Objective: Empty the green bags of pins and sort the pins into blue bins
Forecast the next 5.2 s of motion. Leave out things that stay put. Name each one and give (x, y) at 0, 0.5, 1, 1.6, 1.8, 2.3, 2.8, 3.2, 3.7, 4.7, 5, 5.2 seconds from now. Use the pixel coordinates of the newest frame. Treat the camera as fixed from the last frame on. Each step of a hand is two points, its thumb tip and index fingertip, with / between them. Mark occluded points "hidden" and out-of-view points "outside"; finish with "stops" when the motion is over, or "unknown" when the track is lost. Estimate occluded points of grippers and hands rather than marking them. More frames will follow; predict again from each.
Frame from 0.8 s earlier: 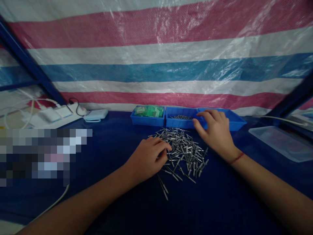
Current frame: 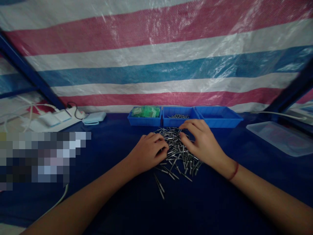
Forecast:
metal pin: hidden hidden hidden (169, 144) (171, 143) (170, 144) (167, 146) (168, 146) (188, 112) hidden hidden hidden
left hand: (167, 150)/(169, 150) (168, 150)/(165, 148) (162, 146)/(162, 148) (166, 144)/(167, 147) (168, 149)/(170, 143) (168, 148)/(169, 148) (167, 148)/(169, 146) (167, 149)/(169, 146) (167, 147)/(170, 144) (166, 146)/(165, 143) (165, 144)/(165, 145) (163, 141)/(163, 143)
right hand: (182, 134)/(179, 130) (180, 136)/(177, 132) (191, 124)/(188, 126) (171, 145)/(173, 146) (173, 146)/(172, 144) (172, 148)/(172, 145) (171, 150)/(169, 148) (169, 151)/(167, 148) (187, 117)/(186, 118) (182, 133)/(180, 133) (181, 134)/(179, 135) (178, 138)/(175, 134)

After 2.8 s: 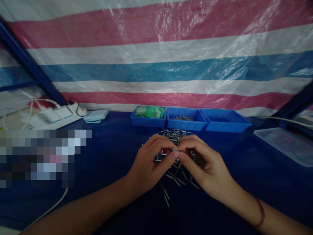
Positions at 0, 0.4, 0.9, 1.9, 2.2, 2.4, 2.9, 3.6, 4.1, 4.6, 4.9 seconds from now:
metal pin: (176, 150) (176, 151) (196, 114) hidden hidden hidden hidden hidden hidden hidden hidden
metal pin: hidden hidden hidden hidden hidden hidden (174, 146) (176, 147) (181, 152) (180, 154) (183, 136)
left hand: (175, 153)/(177, 151) (176, 154)/(177, 151) (174, 151)/(177, 148) (171, 149)/(170, 145) (169, 147)/(169, 148) (168, 144)/(168, 145) (174, 150)/(175, 147) (172, 148)/(176, 145) (172, 150)/(177, 148) (171, 151)/(178, 152) (171, 146)/(174, 136)
right hand: (179, 155)/(177, 153) (177, 156)/(175, 152) (195, 120)/(194, 120) (188, 136)/(186, 136) (187, 137)/(185, 138) (185, 141)/(181, 137) (178, 151)/(174, 152) (178, 151)/(176, 149) (180, 154)/(181, 152) (180, 157)/(178, 154) (185, 136)/(181, 135)

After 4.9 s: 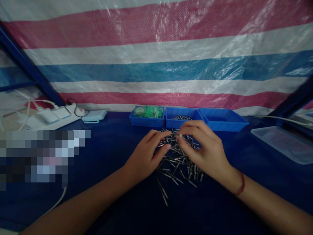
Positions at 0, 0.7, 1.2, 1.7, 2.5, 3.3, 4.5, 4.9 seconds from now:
left hand: (168, 146)/(172, 136) (176, 155)/(174, 151) (165, 149)/(165, 148) (167, 144)/(167, 145) (166, 145)/(166, 144) (169, 148)/(169, 136) (175, 151)/(177, 148) (164, 144)/(172, 143)
right hand: (182, 136)/(178, 134) (184, 130)/(180, 125) (178, 139)/(175, 140) (172, 144)/(169, 143) (171, 144)/(167, 141) (191, 116)/(190, 118) (185, 143)/(183, 144) (188, 140)/(186, 143)

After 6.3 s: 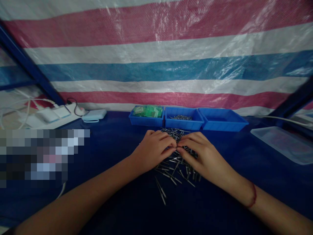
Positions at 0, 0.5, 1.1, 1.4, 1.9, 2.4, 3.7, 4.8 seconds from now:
left hand: (175, 149)/(174, 148) (178, 146)/(177, 146) (176, 144)/(178, 143) (177, 146)/(182, 146) (153, 135)/(162, 135) (169, 146)/(171, 144) (169, 144)/(165, 142) (179, 148)/(180, 146)
right hand: (179, 149)/(177, 149) (179, 146)/(177, 151) (185, 148)/(180, 144) (186, 151)/(183, 148) (181, 111)/(183, 112) (192, 133)/(190, 131) (187, 142)/(185, 142) (181, 150)/(175, 152)

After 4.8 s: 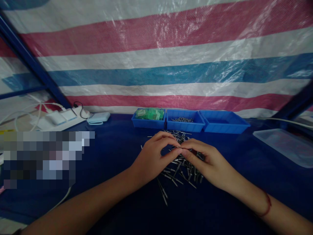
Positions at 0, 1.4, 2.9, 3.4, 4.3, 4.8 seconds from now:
left hand: (180, 149)/(181, 147) (166, 137)/(171, 131) (175, 148)/(175, 144) (178, 147)/(177, 147) (176, 146)/(177, 144) (176, 147)/(180, 149)
right hand: (182, 152)/(176, 154) (185, 113)/(186, 115) (184, 146)/(181, 147) (180, 149)/(178, 149) (181, 148)/(181, 147) (182, 153)/(182, 152)

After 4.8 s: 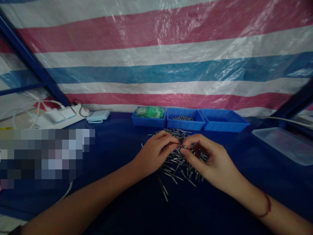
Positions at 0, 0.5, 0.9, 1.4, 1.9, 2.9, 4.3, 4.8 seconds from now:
left hand: (177, 145)/(181, 146) (165, 133)/(167, 135) (162, 139)/(164, 138) (179, 166)/(180, 162) (179, 166)/(180, 161) (178, 166)/(181, 159) (178, 164)/(180, 155) (177, 163)/(178, 156)
right hand: (183, 150)/(183, 149) (190, 109)/(193, 114) (187, 149)/(186, 153) (190, 159)/(190, 162) (195, 155)/(189, 161) (193, 157)/(191, 160) (193, 155)/(187, 160) (189, 153)/(189, 156)

